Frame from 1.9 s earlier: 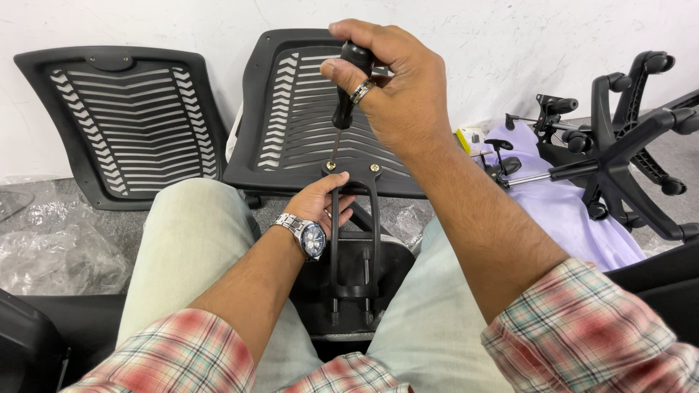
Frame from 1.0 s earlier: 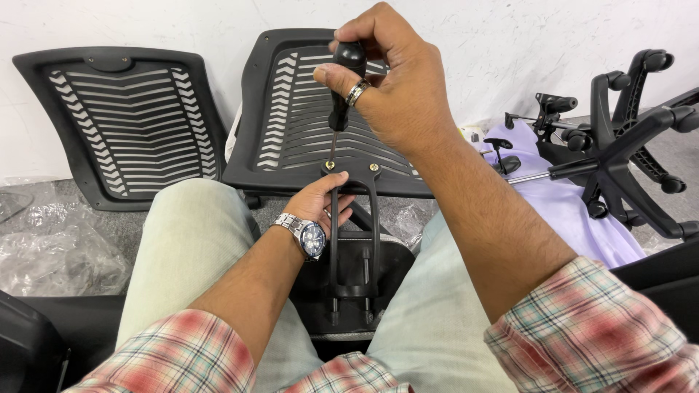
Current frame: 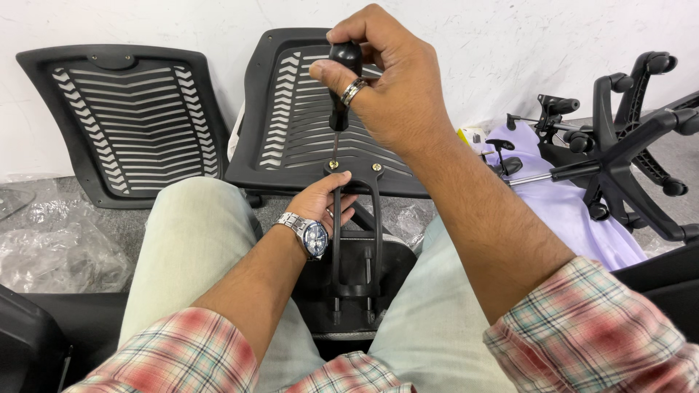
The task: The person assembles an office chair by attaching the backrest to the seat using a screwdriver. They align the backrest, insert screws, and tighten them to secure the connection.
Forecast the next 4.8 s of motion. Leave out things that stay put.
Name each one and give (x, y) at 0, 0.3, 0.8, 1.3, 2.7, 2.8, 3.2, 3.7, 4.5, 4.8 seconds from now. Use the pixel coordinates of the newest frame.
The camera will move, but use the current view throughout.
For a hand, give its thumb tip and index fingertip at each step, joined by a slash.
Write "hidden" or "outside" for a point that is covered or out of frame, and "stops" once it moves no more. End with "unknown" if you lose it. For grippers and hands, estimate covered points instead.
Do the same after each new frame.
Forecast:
right hand: (316, 69)/(330, 46) (337, 54)/(318, 37) (330, 63)/(336, 31) (343, 58)/(327, 25) (323, 68)/(333, 34) (318, 67)/(336, 40) (329, 66)/(316, 37) (326, 83)/(323, 45) (331, 72)/(341, 41) (311, 73)/(339, 55)

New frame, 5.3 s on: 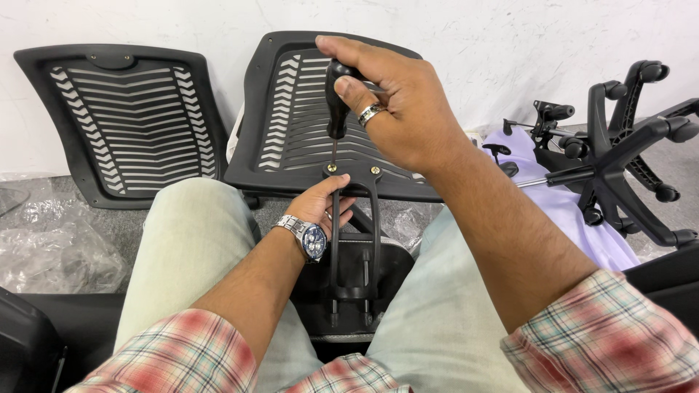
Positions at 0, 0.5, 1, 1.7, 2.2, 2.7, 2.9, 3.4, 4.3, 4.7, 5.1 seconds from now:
right hand: (337, 83)/(322, 43) (318, 76)/(347, 56) (341, 66)/(330, 39) (326, 82)/(341, 61) (347, 81)/(338, 42) (313, 85)/(320, 46) (333, 68)/(321, 33) (326, 82)/(355, 62) (333, 82)/(355, 55) (326, 85)/(338, 63) (336, 70)/(325, 30)

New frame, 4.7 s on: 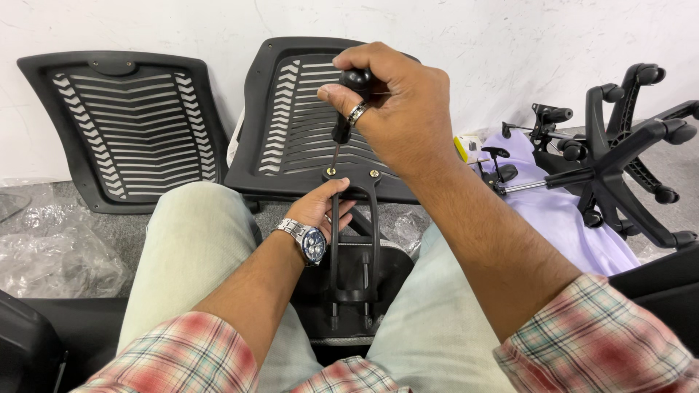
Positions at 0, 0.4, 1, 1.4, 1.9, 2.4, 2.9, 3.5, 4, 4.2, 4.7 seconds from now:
right hand: (324, 91)/(337, 69) (335, 76)/(323, 37) (312, 93)/(329, 68) (325, 88)/(320, 60) (313, 101)/(316, 63) (322, 99)/(321, 70) (328, 89)/(326, 53) (326, 83)/(320, 57) (325, 94)/(321, 52) (323, 87)/(351, 62) (338, 87)/(320, 51)

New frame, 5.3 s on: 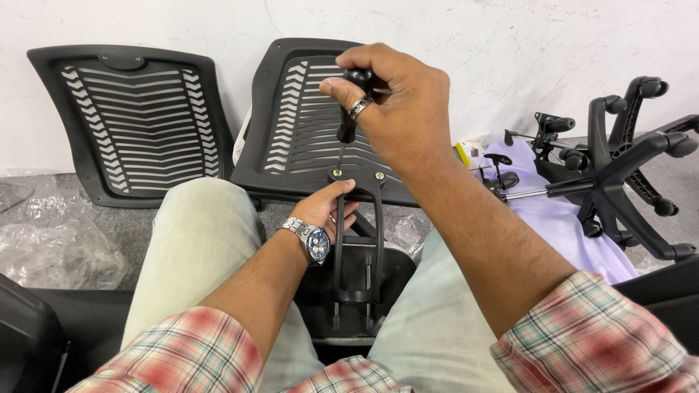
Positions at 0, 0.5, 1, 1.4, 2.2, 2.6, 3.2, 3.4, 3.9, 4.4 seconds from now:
right hand: (327, 89)/(340, 70) (349, 88)/(345, 49) (335, 86)/(346, 64) (347, 93)/(343, 56) (344, 89)/(337, 57) (333, 101)/(347, 78) (354, 96)/(337, 50) (353, 93)/(351, 51) (334, 90)/(345, 54) (358, 87)/(354, 51)

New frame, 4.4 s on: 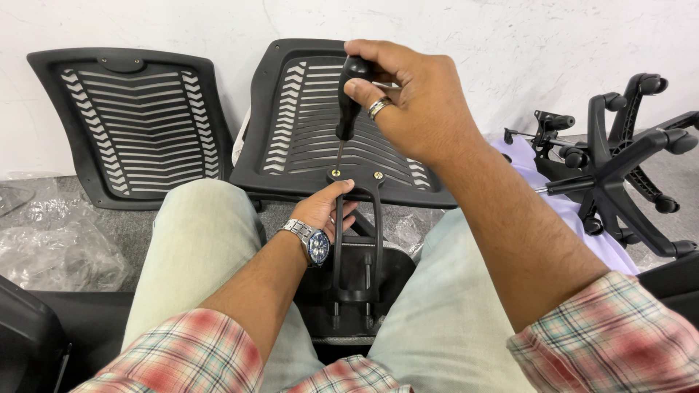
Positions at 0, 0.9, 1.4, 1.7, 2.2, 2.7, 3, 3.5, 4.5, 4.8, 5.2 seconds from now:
right hand: (353, 87)/(348, 51) (355, 87)/(350, 48) (339, 81)/(363, 61) (349, 80)/(341, 42) (338, 85)/(354, 55) (340, 89)/(346, 59) (350, 87)/(341, 49) (329, 87)/(353, 69) (343, 92)/(353, 59) (332, 82)/(362, 67) (347, 84)/(349, 62)

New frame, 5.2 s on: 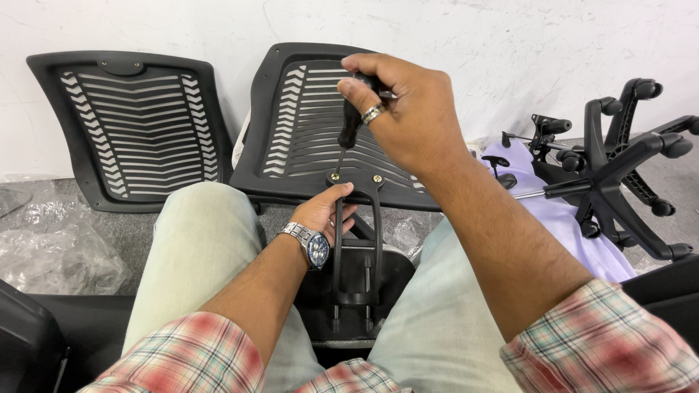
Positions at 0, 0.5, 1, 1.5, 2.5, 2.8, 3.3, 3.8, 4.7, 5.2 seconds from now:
black-handled screwdriver: (352, 122) (343, 124) (347, 118) (354, 126) (410, 126) (409, 127) (407, 126) (398, 123) (393, 118) (391, 117)
right hand: (346, 89)/(348, 68) (338, 107)/(340, 72) (330, 86)/(361, 79) (339, 111)/(336, 51) (419, 111)/(421, 68) (415, 111)/(418, 72) (410, 113)/(413, 74) (408, 110)/(403, 62) (404, 84)/(398, 59) (385, 78)/(408, 69)

